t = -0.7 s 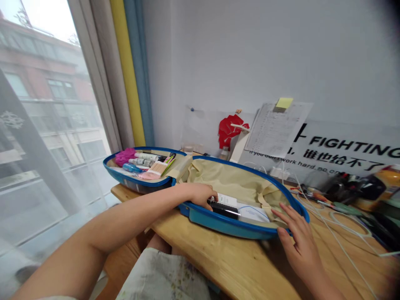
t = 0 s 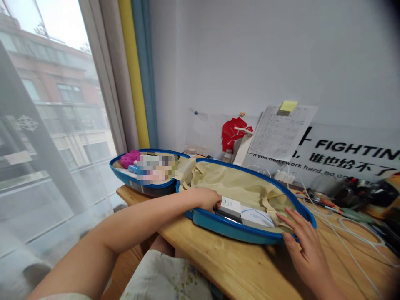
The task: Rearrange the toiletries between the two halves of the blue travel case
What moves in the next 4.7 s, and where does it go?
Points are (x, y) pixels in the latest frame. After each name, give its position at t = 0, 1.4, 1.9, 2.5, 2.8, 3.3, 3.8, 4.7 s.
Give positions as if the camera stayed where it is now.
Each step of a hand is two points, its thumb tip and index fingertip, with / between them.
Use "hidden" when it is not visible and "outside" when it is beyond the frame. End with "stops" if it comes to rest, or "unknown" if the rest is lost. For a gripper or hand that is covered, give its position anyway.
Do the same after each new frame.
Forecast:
pack of cotton swabs: (161, 172) (240, 185) (262, 219) (261, 221) (260, 221) stops
small white tube: (146, 164) (146, 164) (146, 164) (146, 164) (146, 164) hidden hidden (219, 185)
left hand: (214, 218)/(219, 208) (232, 196)/(239, 170) (253, 230)/(262, 205) (254, 231)/(263, 212) (257, 217)/(261, 201) (160, 160)/(164, 153) (144, 167)/(150, 162) (214, 188)/(218, 183)

